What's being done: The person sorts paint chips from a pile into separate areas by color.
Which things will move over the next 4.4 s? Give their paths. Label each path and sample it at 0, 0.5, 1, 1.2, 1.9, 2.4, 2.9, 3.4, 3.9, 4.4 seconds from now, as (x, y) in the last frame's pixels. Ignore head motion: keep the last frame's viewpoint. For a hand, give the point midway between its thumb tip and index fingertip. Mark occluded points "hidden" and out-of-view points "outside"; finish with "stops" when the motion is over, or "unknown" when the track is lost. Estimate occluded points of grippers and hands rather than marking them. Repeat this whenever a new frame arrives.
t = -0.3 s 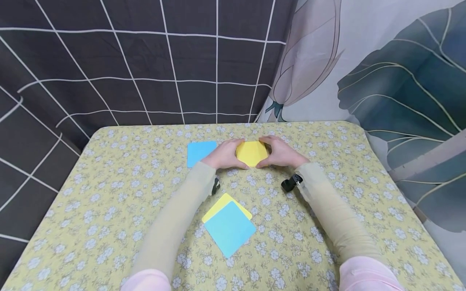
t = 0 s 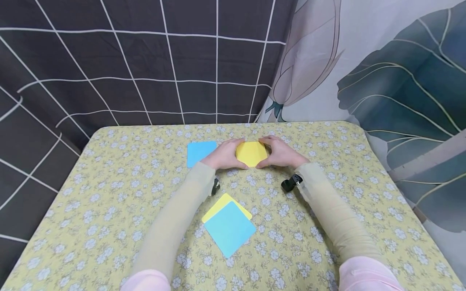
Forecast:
blue square paint chip: (230, 229) (230, 229) (230, 229) (230, 229) (230, 229) (230, 229) (230, 229) (231, 229) (234, 214) (234, 212)
left hand: (250, 152) (249, 153) (243, 150) (241, 150) (237, 167) (233, 185) (230, 206) (231, 216) (233, 206) (236, 206)
right hand: (260, 153) (261, 151) (263, 152) (264, 152) (261, 162) (258, 176) (249, 197) (244, 211) (242, 215) (243, 216)

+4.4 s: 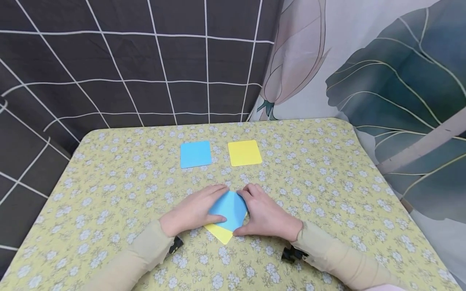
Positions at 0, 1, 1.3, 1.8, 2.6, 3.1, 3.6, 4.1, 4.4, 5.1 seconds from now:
blue square paint chip: (229, 210) (226, 209) (225, 204) (223, 196) (216, 177) (205, 158) (196, 144) (195, 151) stops
left hand: (230, 204) (228, 206) (225, 205) (220, 195) (212, 178) (202, 159) (193, 144) (191, 151) stops
right hand: (238, 214) (236, 211) (235, 206) (234, 197) (226, 177) (215, 158) (206, 143) (202, 151) stops

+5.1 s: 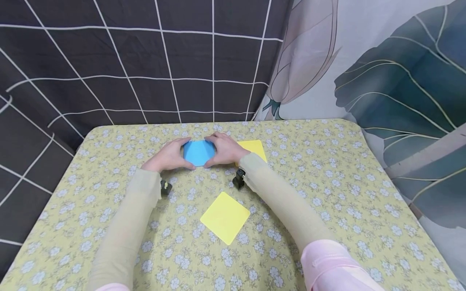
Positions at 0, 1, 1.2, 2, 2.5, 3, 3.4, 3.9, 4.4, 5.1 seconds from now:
yellow square paint chip: (225, 217) (225, 217) (225, 217) (225, 217) (225, 217) (225, 217) (228, 221) (229, 208) stops
left hand: (195, 152) (201, 159) (203, 161) (210, 173) (217, 187) (225, 208) (228, 213) (230, 201) (231, 198) (229, 209)
right hand: (206, 152) (214, 155) (216, 157) (228, 165) (233, 178) (237, 196) (239, 201) (239, 202) (239, 208) (237, 211)

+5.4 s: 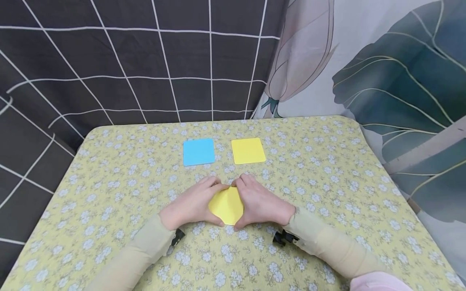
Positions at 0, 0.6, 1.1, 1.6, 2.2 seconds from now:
yellow square paint chip: (226, 205) (232, 190) (238, 171) (245, 146) (249, 134)
left hand: (230, 207) (228, 191) (233, 171) (239, 146) (245, 134)
right hand: (235, 209) (243, 192) (247, 171) (255, 144) (259, 133)

